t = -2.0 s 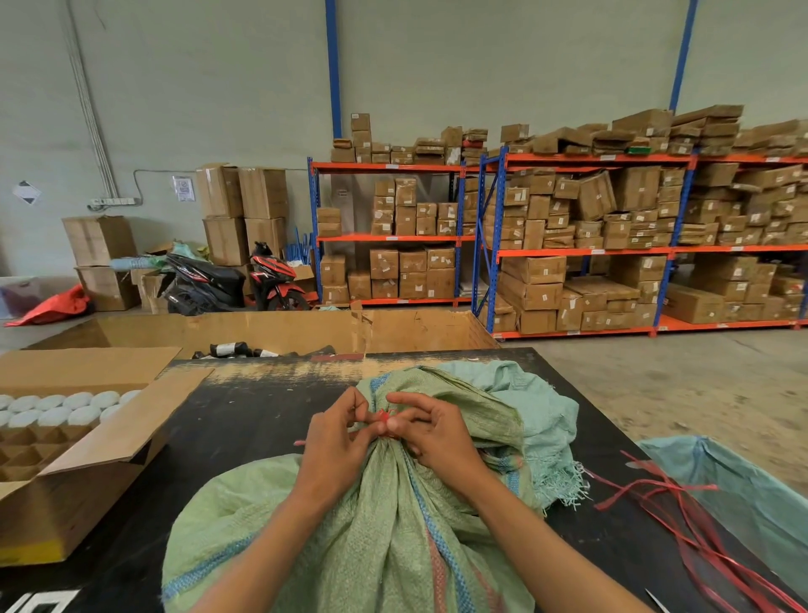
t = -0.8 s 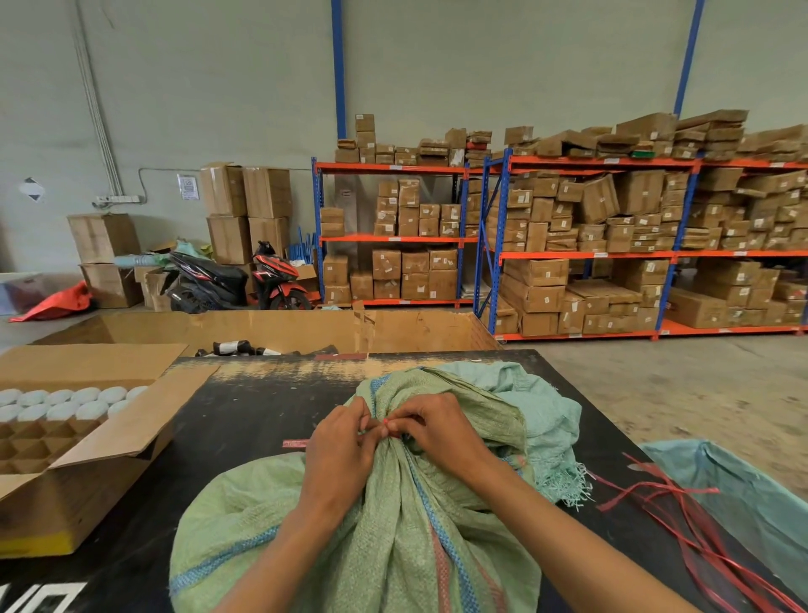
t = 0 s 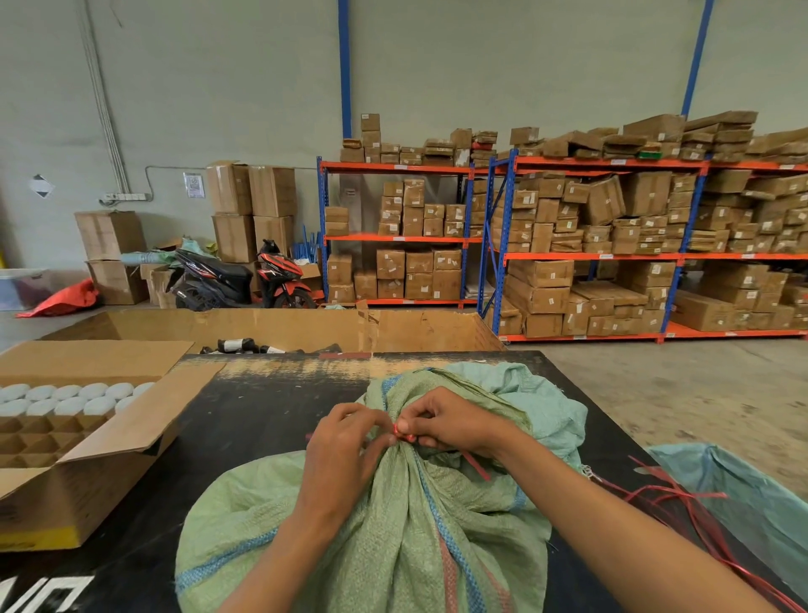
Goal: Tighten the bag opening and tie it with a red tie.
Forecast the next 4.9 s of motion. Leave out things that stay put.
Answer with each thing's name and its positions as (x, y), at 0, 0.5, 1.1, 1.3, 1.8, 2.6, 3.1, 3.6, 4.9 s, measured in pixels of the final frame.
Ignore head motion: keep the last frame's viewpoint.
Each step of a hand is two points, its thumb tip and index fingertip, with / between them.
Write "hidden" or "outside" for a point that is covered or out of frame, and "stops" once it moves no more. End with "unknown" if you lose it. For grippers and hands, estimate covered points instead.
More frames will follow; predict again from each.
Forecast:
left hand: (394, 442)/(391, 430) (397, 434)/(395, 430) (390, 439)/(383, 445) (389, 444)/(384, 450) (387, 450)/(384, 455) (379, 443)/(385, 450) (398, 447)/(400, 443) (364, 437)/(374, 435) (428, 549)/(426, 461)
right hand: (396, 424)/(406, 439) (401, 426)/(408, 440) (403, 435)/(400, 425) (402, 434)/(405, 420) (411, 431)/(422, 417) (412, 429)/(429, 423) (416, 435)/(431, 429) (420, 442)/(440, 430) (437, 533)/(427, 480)

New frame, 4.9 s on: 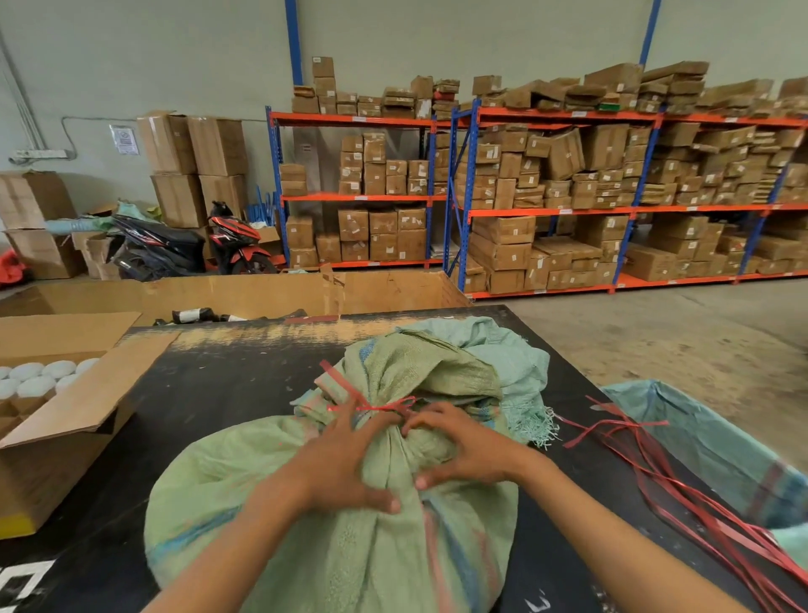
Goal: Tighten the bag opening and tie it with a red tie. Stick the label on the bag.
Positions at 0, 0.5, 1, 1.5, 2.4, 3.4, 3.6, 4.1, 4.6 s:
green striped woven sack: (353, 487) (358, 482) (370, 489) (387, 493) (381, 498) (382, 501) (377, 500) (342, 461) (333, 448)
white shipping label: hidden outside outside outside outside (778, 608) (692, 580) (508, 449) (399, 440)
left hand: (404, 498)/(400, 416) (417, 435)/(407, 399) (436, 447)/(422, 412) (448, 453)/(428, 417) (440, 455)/(426, 418) (442, 451)/(424, 419) (441, 448)/(418, 418) (372, 371)/(362, 349) (341, 354)/(360, 335)
right hand: (413, 483)/(401, 434) (546, 528)/(534, 505) outside outside outside (744, 600)/(757, 596) (672, 571)/(661, 555) (498, 510)/(482, 445) (371, 487)/(375, 439)

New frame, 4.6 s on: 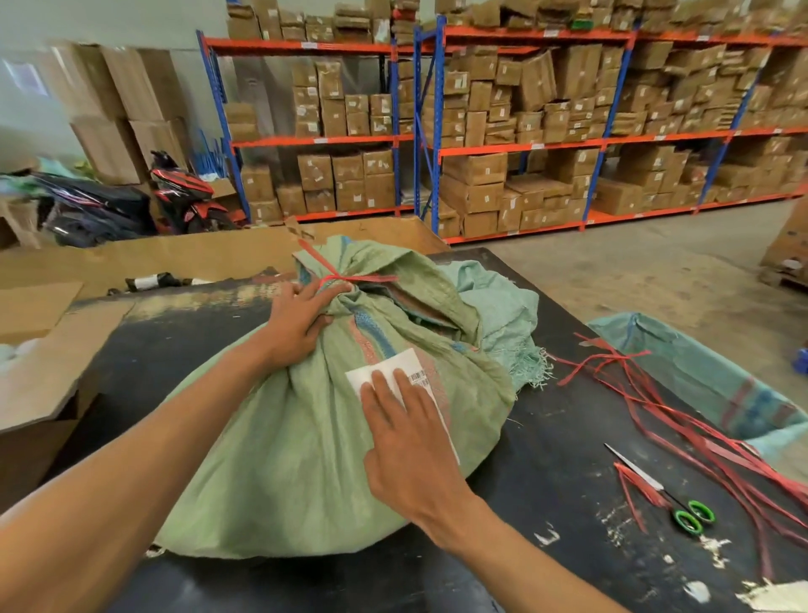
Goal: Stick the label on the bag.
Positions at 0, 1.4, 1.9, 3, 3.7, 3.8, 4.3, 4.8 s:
green striped woven sack: (328, 411) (334, 425) (330, 430) (329, 430) (328, 425) (332, 424) (297, 398) (239, 401)
white shipping label: (404, 398) (405, 442) (389, 497) (403, 480) (287, 400) stops
left hand: (326, 311)/(345, 289) (326, 394)/(314, 363) (369, 388)/(381, 362) (371, 443)/(367, 407) (341, 416)/(314, 364) (331, 392)/(287, 341) (239, 324)/(253, 326) (197, 298)/(202, 297)
right hand: (378, 450)/(375, 399) (393, 478)/(384, 410) (353, 540)/(369, 435) (411, 509)/(415, 451) (452, 424)/(492, 376) (459, 402)/(496, 389) (400, 375)/(392, 366) (334, 363)/(329, 353)

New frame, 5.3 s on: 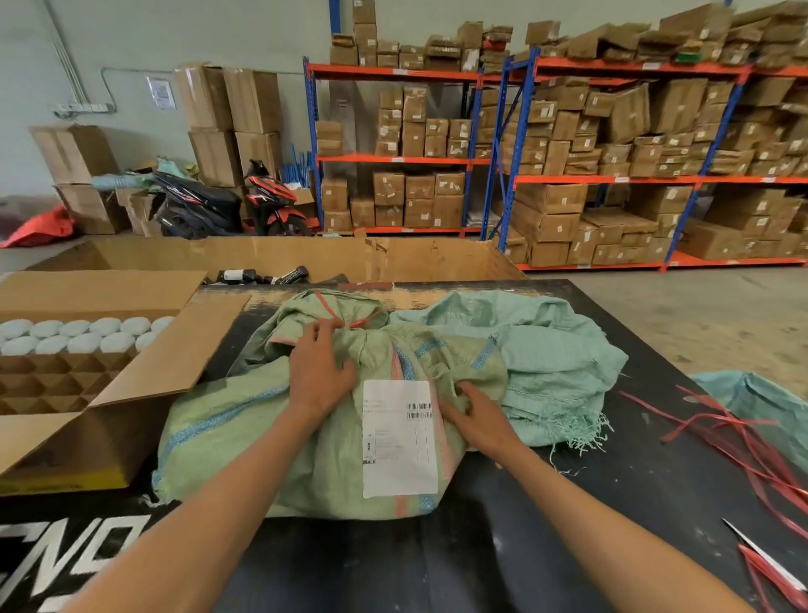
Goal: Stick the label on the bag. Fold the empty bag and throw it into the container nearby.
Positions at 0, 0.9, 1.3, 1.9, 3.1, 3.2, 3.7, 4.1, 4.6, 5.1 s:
green striped woven sack: (335, 417) (647, 382) stops
frayed teal woven sack: (537, 360) (543, 348) (546, 346) (600, 223) (597, 331) (594, 324) (582, 279) (554, 305) (550, 326) (554, 294)
left hand: (353, 359)/(345, 330) (536, 378)/(524, 328) (548, 363)/(521, 321) (574, 144)/(569, 129) (466, 319)/(447, 322) (470, 304)/(449, 304) (501, 227)/(478, 247) (430, 234)/(422, 227) (478, 304)/(423, 237) (397, 211)/(382, 207)
right hand: (436, 396)/(442, 395) (575, 396)/(585, 336) (610, 308)/(604, 301) (678, 203)/(679, 192) (668, 219)/(666, 252) (669, 213)/(660, 255) (702, 194)/(682, 181) (677, 244)/(676, 214) (673, 226)/(663, 213) (680, 205)/(658, 215)

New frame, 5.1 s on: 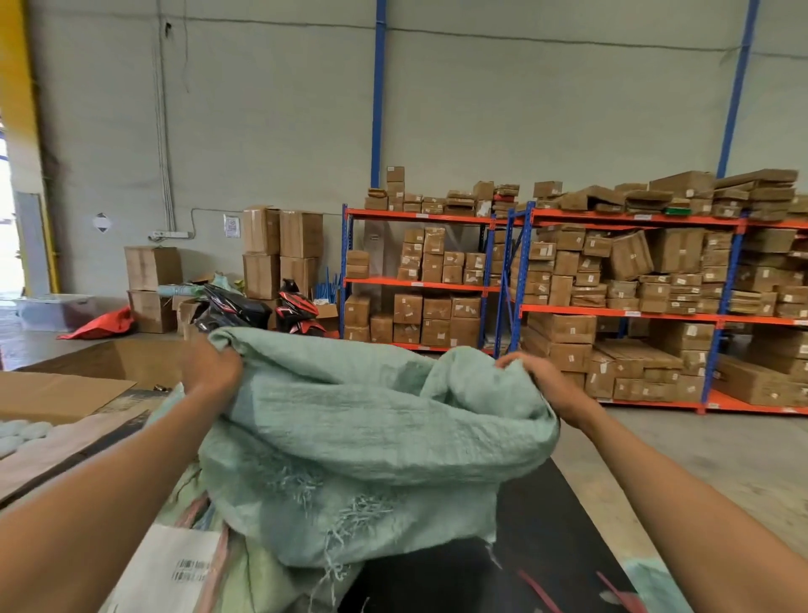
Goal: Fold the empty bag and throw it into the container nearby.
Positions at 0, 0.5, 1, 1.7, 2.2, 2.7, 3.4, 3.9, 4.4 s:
frayed teal woven sack: (366, 442) (343, 414) (339, 430) (364, 456) (341, 430) (366, 434) (425, 431) (555, 471) (729, 525)
left hand: (224, 349)/(216, 344) (240, 288)/(237, 287) (286, 283)/(286, 300) (374, 360)/(331, 353) (306, 348)/(277, 337) (356, 385)/(359, 377) (351, 422)/(343, 436) unknown
right hand: (509, 360)/(492, 367) (402, 430)/(438, 348) (382, 439)/(382, 436) (353, 438)/(355, 432) (404, 498)/(406, 476) (391, 414)/(385, 324) (467, 377)/(461, 370) unknown

